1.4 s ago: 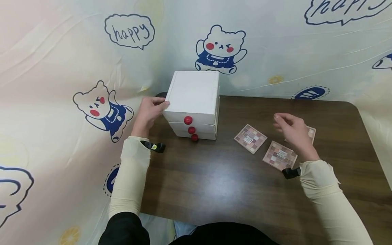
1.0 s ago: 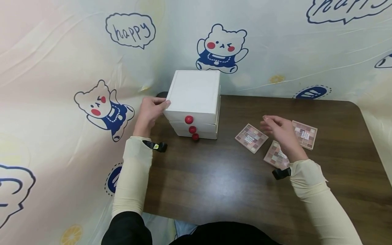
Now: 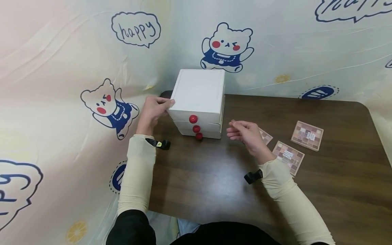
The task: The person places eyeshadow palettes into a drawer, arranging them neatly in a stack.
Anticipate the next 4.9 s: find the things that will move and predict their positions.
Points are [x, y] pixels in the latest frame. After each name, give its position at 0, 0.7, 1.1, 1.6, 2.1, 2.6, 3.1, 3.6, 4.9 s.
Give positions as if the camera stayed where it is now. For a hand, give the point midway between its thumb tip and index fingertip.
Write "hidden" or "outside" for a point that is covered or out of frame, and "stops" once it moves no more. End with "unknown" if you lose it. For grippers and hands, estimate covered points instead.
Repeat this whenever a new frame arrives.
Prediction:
white drawer with red knob: [194, 116] [194, 116] [194, 116] [194, 116] [193, 117] [192, 120] [192, 124] [192, 126] [191, 132]
right hand: [225, 124] [203, 125] [193, 123] [187, 120] [186, 122] [184, 130] [182, 138] [183, 142] [180, 156]

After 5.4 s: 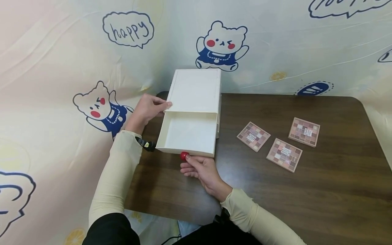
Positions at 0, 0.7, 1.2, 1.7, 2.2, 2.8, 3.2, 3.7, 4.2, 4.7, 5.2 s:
pink checkered eyeshadow palette: [254, 137] [254, 137] [254, 137] [254, 137] [254, 137] [253, 136] [252, 135] [250, 131] [243, 128] [233, 128] [212, 129]
right hand: [178, 159] [200, 176] [227, 159] [244, 146] [251, 142] [253, 144] [254, 138] [255, 134] [249, 134] [240, 133] [219, 131]

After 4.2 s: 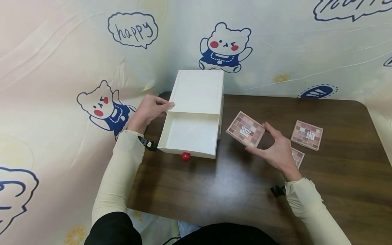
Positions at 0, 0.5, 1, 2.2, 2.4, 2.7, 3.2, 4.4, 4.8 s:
pink checkered eyeshadow palette: [246, 130] [236, 130] [215, 130] [181, 133] [178, 134] [177, 133] [178, 134] [183, 138] [183, 138]
right hand: [251, 135] [242, 135] [222, 133] [181, 132] [178, 133] [177, 133] [176, 132] [205, 127] [226, 134]

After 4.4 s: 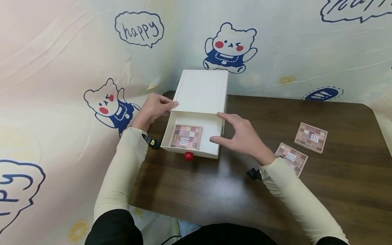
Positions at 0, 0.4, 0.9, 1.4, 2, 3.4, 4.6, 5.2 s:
pink checkered eyeshadow palette: [290, 159] [290, 159] [290, 159] [290, 159] [290, 159] [289, 153] [274, 137] [258, 136]
right hand: [208, 126] [230, 134] [253, 140] [271, 147] [284, 157] [291, 159] [277, 142] [263, 139]

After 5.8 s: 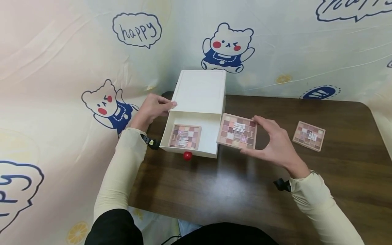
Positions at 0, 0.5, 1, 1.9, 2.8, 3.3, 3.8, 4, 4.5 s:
pink checkered eyeshadow palette: [237, 132] [218, 130] [206, 130] [184, 134] [180, 135] [184, 136] stops
right hand: [242, 135] [223, 131] [209, 130] [183, 133] [177, 134] [177, 129] [205, 125] [220, 123] [248, 126]

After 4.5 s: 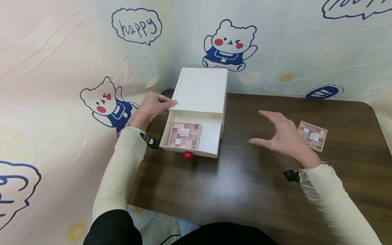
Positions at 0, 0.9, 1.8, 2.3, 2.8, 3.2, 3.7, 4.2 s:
pink checkered eyeshadow palette: [312, 136] [312, 136] [312, 136] [310, 136] [311, 137] [312, 136] [310, 133] [298, 128]
right hand: [250, 126] [287, 128] [303, 136] [308, 138] [312, 144] [314, 139] [312, 136] [300, 133]

